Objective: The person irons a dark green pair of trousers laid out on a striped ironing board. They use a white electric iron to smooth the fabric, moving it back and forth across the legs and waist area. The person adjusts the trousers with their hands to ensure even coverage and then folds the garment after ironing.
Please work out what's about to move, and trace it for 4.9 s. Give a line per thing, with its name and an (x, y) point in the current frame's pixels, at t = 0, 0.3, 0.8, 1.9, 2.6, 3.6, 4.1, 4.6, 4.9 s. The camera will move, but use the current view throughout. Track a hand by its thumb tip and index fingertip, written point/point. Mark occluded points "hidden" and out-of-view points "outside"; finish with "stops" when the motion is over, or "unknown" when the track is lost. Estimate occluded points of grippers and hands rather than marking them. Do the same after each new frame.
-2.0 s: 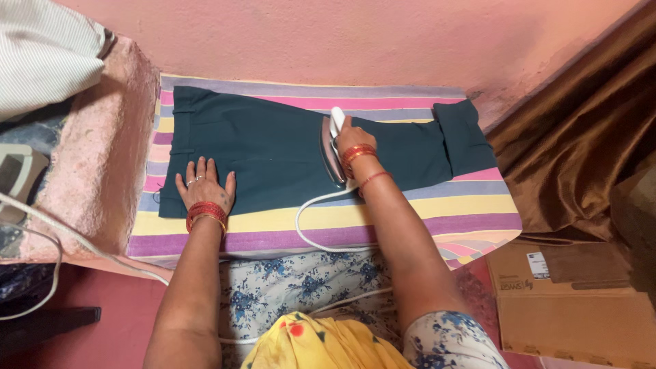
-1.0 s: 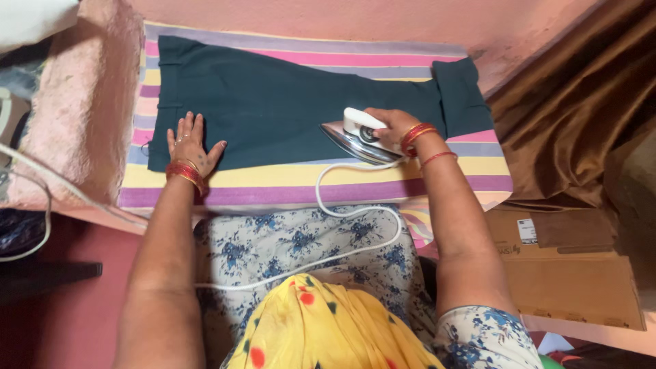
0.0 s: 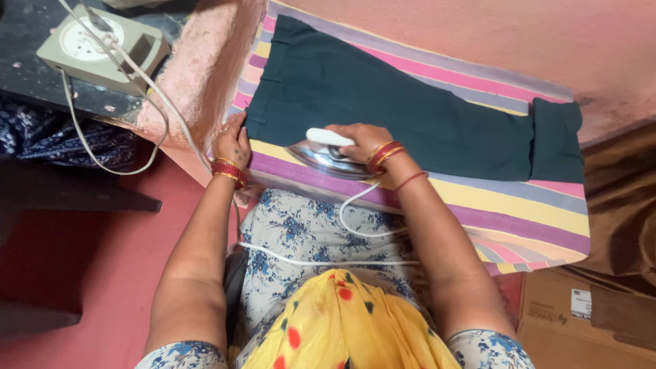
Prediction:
white electric iron: (330, 155) (306, 154) (316, 160) (332, 184) (251, 96) (243, 108) (243, 107) (251, 76) (260, 69)
left hand: (242, 128)/(245, 113) (235, 129)/(236, 114) (243, 131)/(239, 117) (333, 173)/(329, 156) (251, 82)/(247, 61) (235, 97)/(228, 80) (241, 97)/(228, 82) (247, 59)/(231, 36) (257, 52)/(241, 34)
right hand: (340, 153)/(325, 128) (315, 150)/(300, 125) (324, 155)/(316, 128) (437, 152)/(419, 148) (429, 159)/(414, 153) stops

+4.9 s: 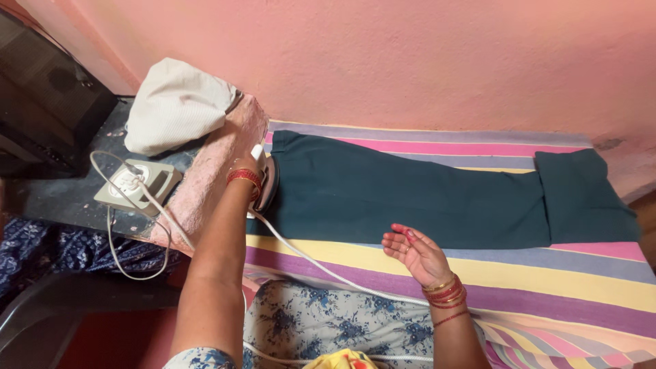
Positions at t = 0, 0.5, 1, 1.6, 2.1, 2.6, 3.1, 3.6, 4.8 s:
white electric iron: (263, 178) (266, 181) (266, 182) (264, 183) (272, 162) (269, 172) (252, 165) (347, 214) (407, 222)
left hand: (258, 168)/(247, 157) (260, 172)/(250, 156) (260, 176)/(252, 160) (259, 173)/(247, 159) (273, 149)/(258, 142) (265, 160)/(254, 152) (249, 161)/(239, 151) (345, 206)/(347, 199) (305, 218)/(295, 201)
right hand: (410, 232)/(394, 227) (411, 230)/(394, 224) (409, 229)/(393, 224) (408, 232)/(392, 226) (407, 229)/(391, 225) (409, 229)/(393, 224) (415, 230)/(398, 225) (415, 239)/(404, 232) (414, 226)/(414, 194)

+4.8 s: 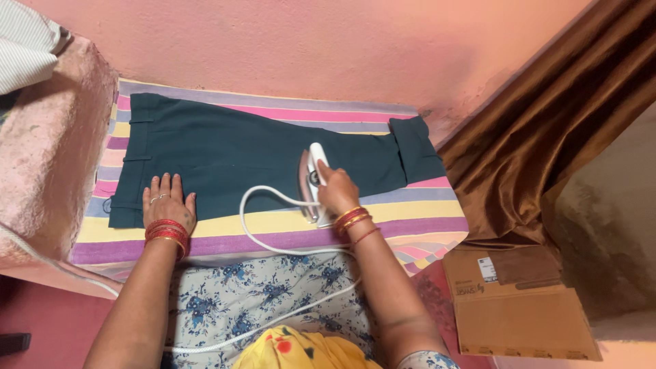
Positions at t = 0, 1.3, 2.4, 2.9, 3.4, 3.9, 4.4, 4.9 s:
white electric iron: (315, 184) (352, 159) (375, 203) (461, 193) (464, 192) (465, 195) (458, 197) (458, 197)
left hand: (192, 194)/(174, 174) (198, 193)/(181, 174) (201, 189)/(183, 167) (201, 193)/(183, 171) (196, 196)/(178, 180) (197, 200)/(180, 185) (204, 199)/(192, 183) (204, 203)/(208, 196)
right hand: (322, 187)/(319, 159) (356, 153)/(359, 134) (377, 198)/(394, 173) (454, 199)/(470, 189) (442, 208)/(461, 195) (440, 205)/(453, 200) (448, 228)/(455, 230) (330, 195)/(332, 186)

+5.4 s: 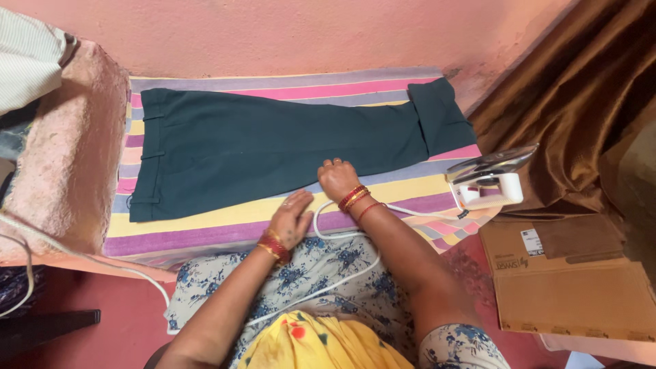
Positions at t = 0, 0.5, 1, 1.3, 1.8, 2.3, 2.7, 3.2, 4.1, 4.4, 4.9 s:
dark green trousers: (295, 144) (303, 134) (301, 124) (266, 135) (221, 154) (225, 160) (229, 158) (233, 160) (246, 156) (241, 157) (261, 157)
left hand: (310, 213)/(311, 197) (330, 156)/(329, 146) (306, 114)/(307, 100) (238, 114)/(241, 98) (166, 149)/(166, 136) (169, 146)/(168, 135) (169, 149)/(168, 139) (169, 155)/(167, 146) (185, 165)/(181, 157) (210, 222)/(205, 222) (231, 165)/(216, 145)
right hand: (326, 177)/(327, 176) (319, 162)/(321, 158) (347, 145)/(352, 136) (326, 162)/(332, 149) (297, 164)/(302, 148) (311, 163)/(321, 139) (383, 158)/(397, 150) (359, 137)/(373, 134) (384, 134)/(393, 134) (383, 133)/(390, 134) (405, 140)/(411, 140)

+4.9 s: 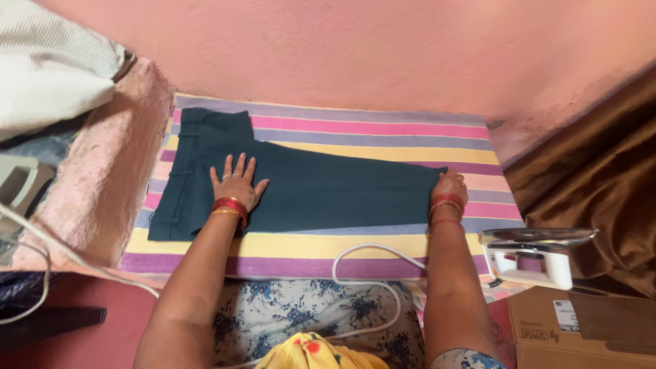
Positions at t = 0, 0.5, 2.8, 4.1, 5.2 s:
white electric iron: (533, 256) (533, 256) (533, 256) (480, 251) outside
left hand: (265, 181)/(252, 159) (305, 171)/(298, 149) (221, 206)/(203, 179) (220, 209)/(206, 184) (268, 241)/(309, 234)
right hand: (444, 175)/(451, 176) (343, 184)/(350, 160) (503, 249)/(520, 250) (487, 226)/(492, 230) (347, 274)/(352, 251)

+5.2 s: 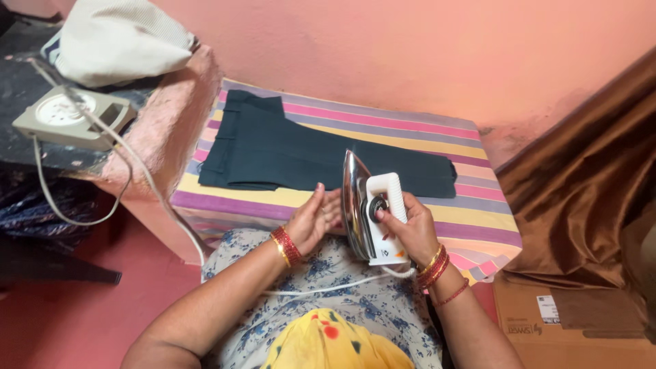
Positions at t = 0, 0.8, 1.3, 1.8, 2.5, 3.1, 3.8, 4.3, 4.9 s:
white electric iron: (372, 210) (307, 183) (271, 158) (260, 151) (253, 134) (253, 158) (242, 173) (251, 192) (265, 171)
left hand: (319, 183)/(344, 190) (254, 189)/(243, 170) (246, 199)/(235, 177) (250, 201)/(234, 178) (251, 201)/(233, 176) (216, 190)/(207, 171) (203, 188)/(200, 169) (196, 177)/(194, 164) (242, 192)/(240, 173)
right hand: (379, 212)/(382, 197) (307, 172)/(311, 164) (268, 148)/(273, 137) (258, 141)/(265, 121) (248, 125)/(254, 112) (249, 152)/(247, 125) (240, 169)/(233, 139) (253, 191)/(239, 160) (264, 163)/(261, 135)

